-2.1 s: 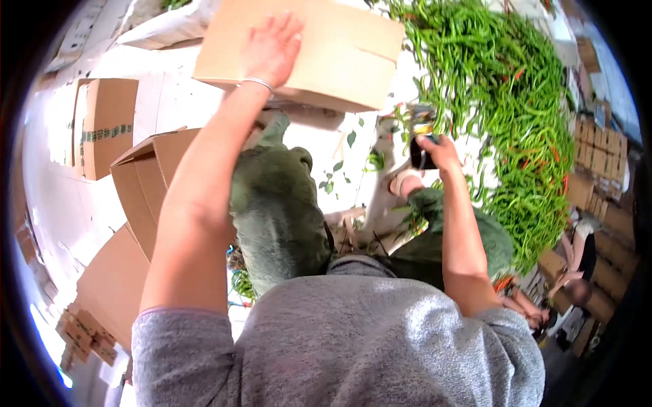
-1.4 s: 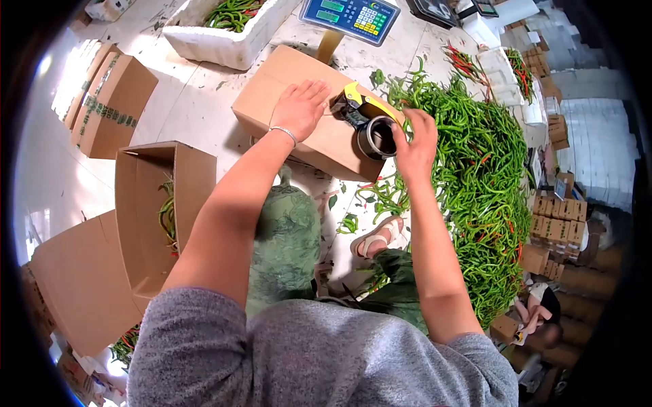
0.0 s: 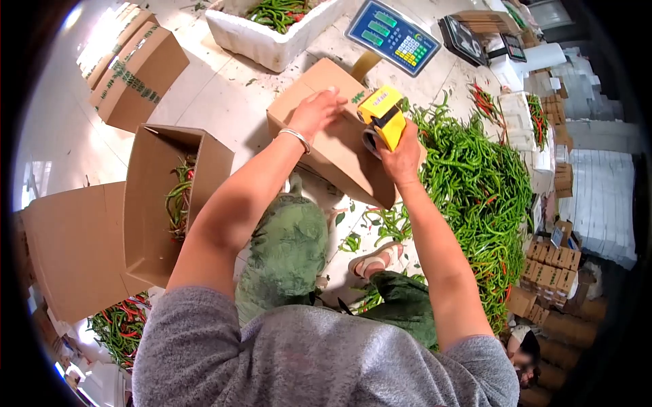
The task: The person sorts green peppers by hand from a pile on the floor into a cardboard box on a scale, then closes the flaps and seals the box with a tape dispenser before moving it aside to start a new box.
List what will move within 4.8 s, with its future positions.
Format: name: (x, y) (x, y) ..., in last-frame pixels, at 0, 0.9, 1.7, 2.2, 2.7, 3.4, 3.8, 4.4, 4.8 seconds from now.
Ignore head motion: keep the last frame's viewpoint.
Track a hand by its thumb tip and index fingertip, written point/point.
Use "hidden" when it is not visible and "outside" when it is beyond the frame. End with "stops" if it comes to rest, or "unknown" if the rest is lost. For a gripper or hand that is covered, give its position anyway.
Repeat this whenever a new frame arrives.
closed cardboard box: (341, 132) (324, 113) (332, 136) (369, 142) (381, 145) (382, 146) (378, 142) (366, 139) (367, 139)
yellow tape dispenser: (381, 117) (351, 104) (353, 106) (368, 112) (434, 187) (444, 218) (429, 229) (408, 195) (393, 199)
left hand: (344, 96)/(350, 102) (259, 48)/(262, 52) (288, 112)/(284, 117) (355, 74)/(342, 58) (363, 85)/(353, 73) (409, 131)/(405, 120) stops
right hand: (376, 138)/(399, 120) (353, 137)/(355, 99) (356, 134)/(357, 101) (374, 141)/(373, 109) (433, 210)/(437, 183) (444, 238)/(448, 215) (427, 244)/(430, 222) (392, 192)/(391, 187) (376, 191)/(376, 186)

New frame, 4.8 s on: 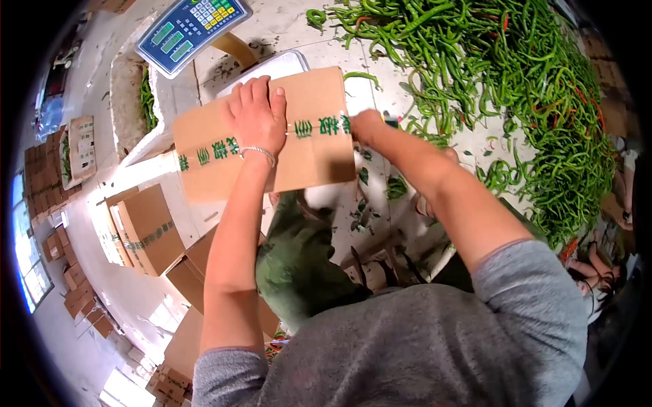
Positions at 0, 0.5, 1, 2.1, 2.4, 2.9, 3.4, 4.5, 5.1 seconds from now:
closed cardboard box: (265, 135) (261, 136) (262, 132) (273, 129) (273, 129) (272, 134) (264, 147) (270, 145) (321, 167)
yellow tape dispenser: (387, 124) (326, 212) (373, 112) (193, 295) (299, 224) (326, 170) (328, 178) (329, 172) (382, 206)
left hand: (281, 91)/(268, 78) (270, 93)/(252, 78) (194, 161)/(196, 163) (168, 228)/(170, 226) (148, 135)/(148, 138) (229, 117)/(230, 121) (189, 180)/(193, 170) (197, 134)/(213, 113) (256, 166)/(269, 131)
right hand: (360, 135)/(358, 127) (329, 224)/(333, 204) (361, 132)/(395, 100) (247, 302)/(180, 311) (327, 255)/(292, 225) (340, 201)/(327, 162) (334, 198)/(327, 158) (339, 196)/(327, 158) (384, 227)/(382, 194)

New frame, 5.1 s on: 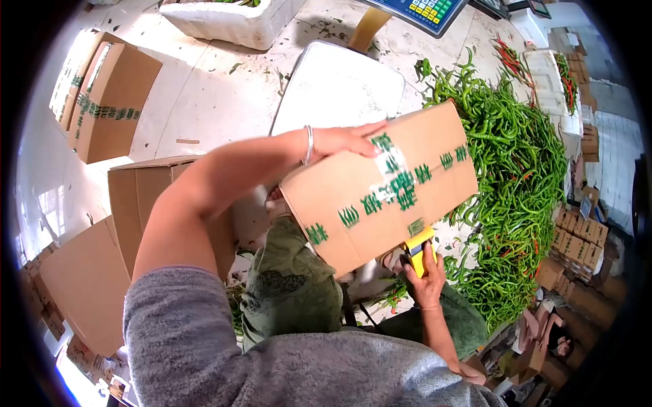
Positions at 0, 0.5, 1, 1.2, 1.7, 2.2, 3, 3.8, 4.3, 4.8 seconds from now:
closed cardboard box: (382, 188) (346, 127) (345, 109) (347, 109) (378, 182) (371, 176) (348, 94) (347, 84) (332, 75) (334, 79)
yellow tape dispenser: (419, 251) (373, 110) (389, 198) (379, 181) (402, 257) (402, 173) (390, 206) (349, 165) (362, 239) (362, 239)
left hand: (376, 152)/(387, 130) (378, 60)/(350, 50) (342, 39)/(319, 53) (344, 42)/(328, 62) (391, 122)/(366, 128) (361, 168)/(357, 105) (327, 132)/(321, 69) (332, 132)/(323, 68) (229, 103)/(212, 91) (232, 76)/(262, 79)
right hand: (407, 267)/(428, 243) (365, 148)/(391, 101) (382, 228)/(401, 189) (374, 208)/(391, 173) (397, 275)/(417, 248) (394, 201)/(425, 155) (377, 242)/(405, 203) (342, 173)/(358, 164) (453, 105)/(460, 99) (434, 79)/(434, 81)

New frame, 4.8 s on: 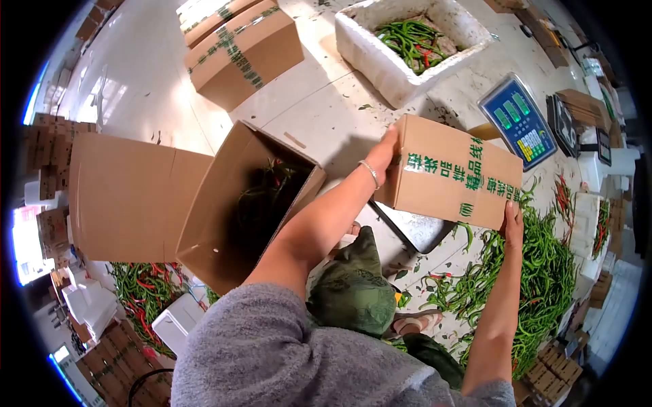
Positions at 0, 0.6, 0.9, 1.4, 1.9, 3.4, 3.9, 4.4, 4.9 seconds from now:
closed cardboard box: (451, 173) (398, 139) (302, 81) (269, 87) stops
open cardboard box with peppers: (250, 203) (250, 203) (250, 203) (250, 203) (235, 217) (253, 198) stops
flattened cardboard box: (132, 198) (132, 198) (132, 198) (132, 198) (132, 198) (132, 198) (112, 238) (143, 241) (129, 261)
left hand: (394, 129)/(405, 142) (357, 97)/(361, 90) (234, 80)/(233, 76) (266, 200)/(250, 168) (263, 269)/(262, 261) (94, 246)/(82, 240) (95, 246)/(86, 245) (124, 314)/(121, 311) (101, 306)/(99, 295)
right hand: (510, 204)/(508, 204) (452, 199)/(451, 194) (378, 109)/(384, 96) (416, 269)/(419, 258) (488, 362)/(496, 346) (481, 354)/(481, 347) (480, 366)/(484, 357) (458, 345)/(472, 322) outside/(374, 406)

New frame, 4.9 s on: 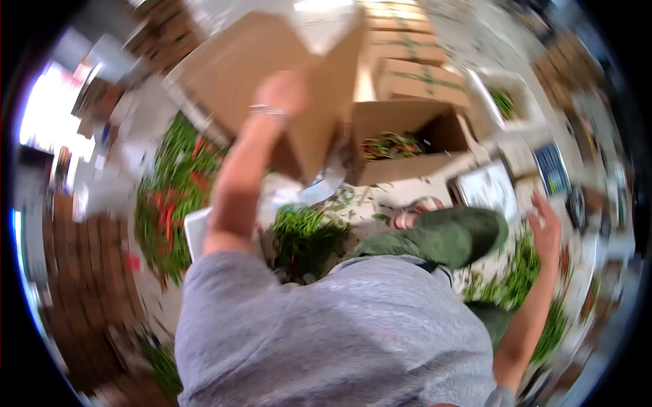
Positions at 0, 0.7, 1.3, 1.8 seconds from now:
flattened cardboard box: (321, 102) (571, 82) (555, 251) (509, 193)

